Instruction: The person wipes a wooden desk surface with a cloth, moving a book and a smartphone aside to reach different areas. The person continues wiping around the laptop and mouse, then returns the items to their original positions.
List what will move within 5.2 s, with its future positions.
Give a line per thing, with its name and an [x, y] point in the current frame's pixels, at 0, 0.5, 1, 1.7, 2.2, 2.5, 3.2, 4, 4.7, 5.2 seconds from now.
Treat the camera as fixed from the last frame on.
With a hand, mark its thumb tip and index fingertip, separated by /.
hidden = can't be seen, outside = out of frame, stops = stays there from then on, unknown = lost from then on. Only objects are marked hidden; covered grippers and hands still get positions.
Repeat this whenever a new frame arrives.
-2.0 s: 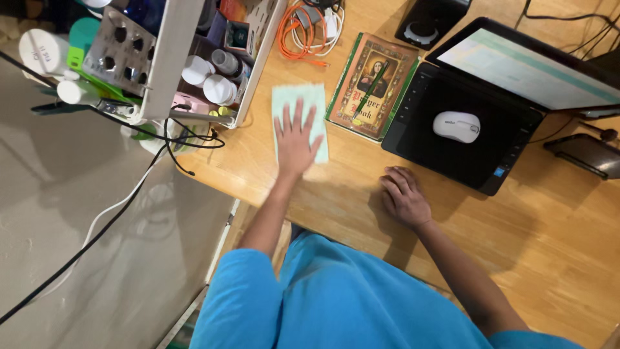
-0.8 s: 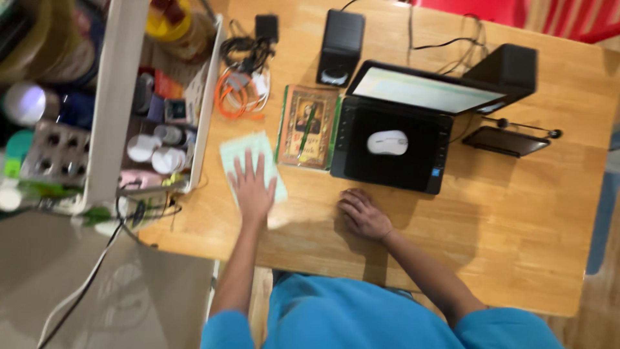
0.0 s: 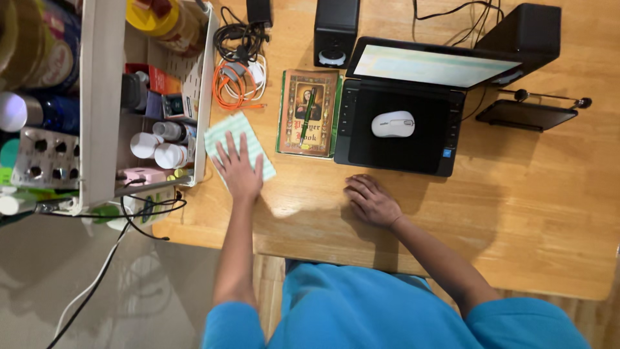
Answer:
green and white striped cloth: [239, 152] [314, 214] [254, 184] [274, 203] [195, 235] [255, 225] [236, 200] [274, 223] [221, 233] [264, 220]
left hand: [262, 156]/[243, 134] [336, 224]/[325, 197] [278, 186]/[260, 162] [295, 200]/[272, 180] [215, 221]/[186, 219] [280, 218]/[254, 210] [259, 202]/[240, 181] [297, 231]/[282, 205] [245, 236]/[226, 218] [287, 228]/[269, 204]
right hand: [351, 204]/[347, 191] [351, 203]/[347, 191] [350, 195]/[345, 184] [348, 189]/[341, 177] stops

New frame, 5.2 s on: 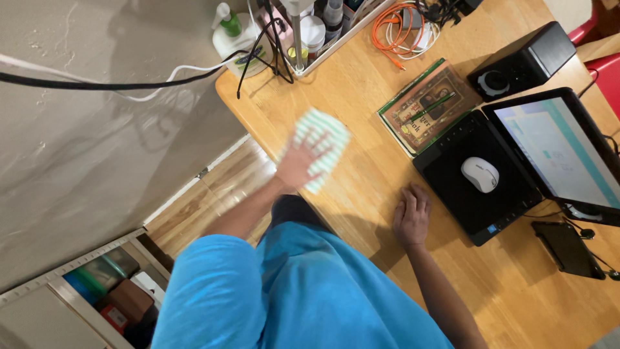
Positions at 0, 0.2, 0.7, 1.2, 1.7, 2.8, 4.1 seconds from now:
green and white striped cloth: [315, 150] [358, 198] [331, 116] [363, 74] [354, 137] [326, 100] [274, 109]
left hand: [323, 175]/[333, 145] [365, 222]/[381, 197] [339, 140]/[351, 110] [376, 98]/[391, 65] [372, 157]/[377, 124] [343, 121]/[348, 88] [293, 131]/[295, 99]

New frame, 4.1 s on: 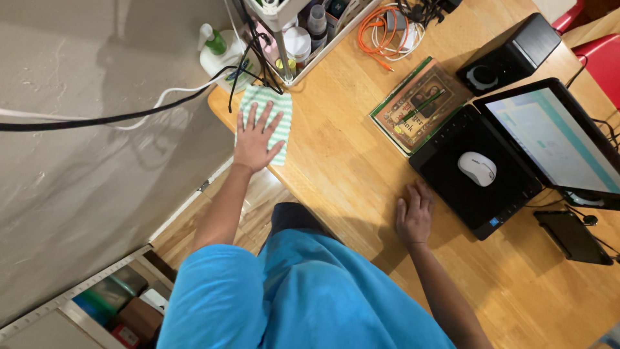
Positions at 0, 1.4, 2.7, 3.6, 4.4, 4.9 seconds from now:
green and white striped cloth: [263, 125] [332, 119] [366, 201] stops
prayer book stack with green pen on top: [420, 106] [420, 106] [422, 112] [422, 110] [405, 109] [353, 104]
left hand: [284, 144]/[283, 113] [347, 140]/[351, 107] [385, 116]/[382, 98] [393, 109]/[385, 99] [371, 112]/[372, 97] [317, 109]/[319, 92]
right hand: [401, 200]/[409, 186] [401, 203]/[409, 189] [417, 148]/[427, 138] [414, 144]/[425, 135] [423, 135]/[434, 127] [365, 134]/[373, 122]

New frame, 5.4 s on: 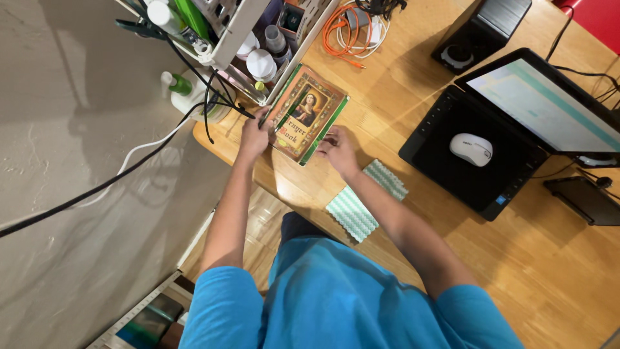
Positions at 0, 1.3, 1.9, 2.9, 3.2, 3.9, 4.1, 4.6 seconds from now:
green and white striped cloth: [366, 200] [353, 173] [418, 82] [406, 124] [414, 100] [348, 200] [369, 170] [414, 102]
left hand: [271, 124]/[269, 110] [365, 193]/[373, 162] [428, 106]/[441, 73] [409, 148]/[426, 120] [421, 124]/[436, 96] [356, 221]/[368, 194] [374, 194]/[390, 167] [421, 126]/[437, 97]
right hand: [321, 144]/[324, 130] [418, 220]/[426, 207] [415, 222]/[423, 210] [415, 223]/[423, 211] [413, 222]/[420, 209] [413, 218]/[420, 206] [413, 220]/[420, 206] [409, 223]/[417, 211]

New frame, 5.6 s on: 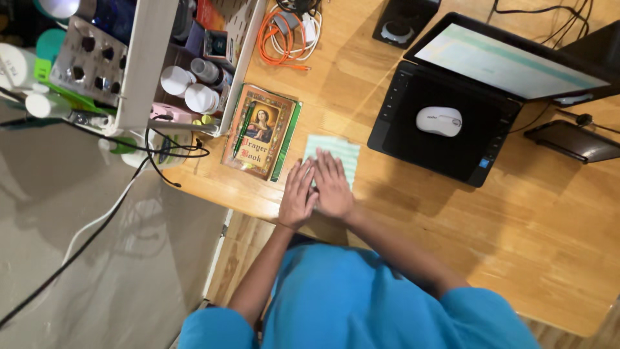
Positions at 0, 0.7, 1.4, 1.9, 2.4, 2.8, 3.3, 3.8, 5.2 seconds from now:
green and white striped cloth: [328, 174] [343, 115] [437, 230] [533, 278] [403, 231] [487, 274] [494, 253] [408, 197] [443, 255]
left hand: [317, 191]/[312, 167] [321, 194]/[315, 169] [353, 234]/[338, 211] [355, 236]/[337, 212] [355, 228]/[337, 205] [355, 225]/[338, 203] [360, 215]/[348, 193] stops
right hand: [311, 187]/[314, 158] [313, 131]/[326, 96] [412, 245]/[424, 214] [502, 285]/[526, 259] [376, 251]/[383, 214] [453, 286]/[469, 256] [461, 263]/[480, 234] [380, 214]/[389, 179] [414, 273]/[424, 240]

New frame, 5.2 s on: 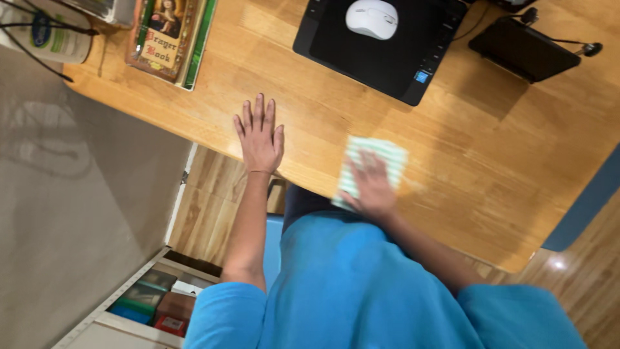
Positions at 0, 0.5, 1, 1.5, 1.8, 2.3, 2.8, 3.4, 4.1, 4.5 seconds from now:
green and white striped cloth: [370, 174] [467, 204] [315, 99] [436, 150] [505, 155] [478, 104] [551, 156] [482, 161] [371, 168] [414, 189]
right hand: [340, 193]/[352, 159] [434, 204]/[464, 179] [283, 118]/[291, 75] [406, 162]/[425, 130] [474, 155]/[510, 127] [443, 105]/[472, 75] [528, 142]/[568, 129] [455, 157]/[492, 139] [340, 182]/[353, 148] [381, 197]/[405, 170]

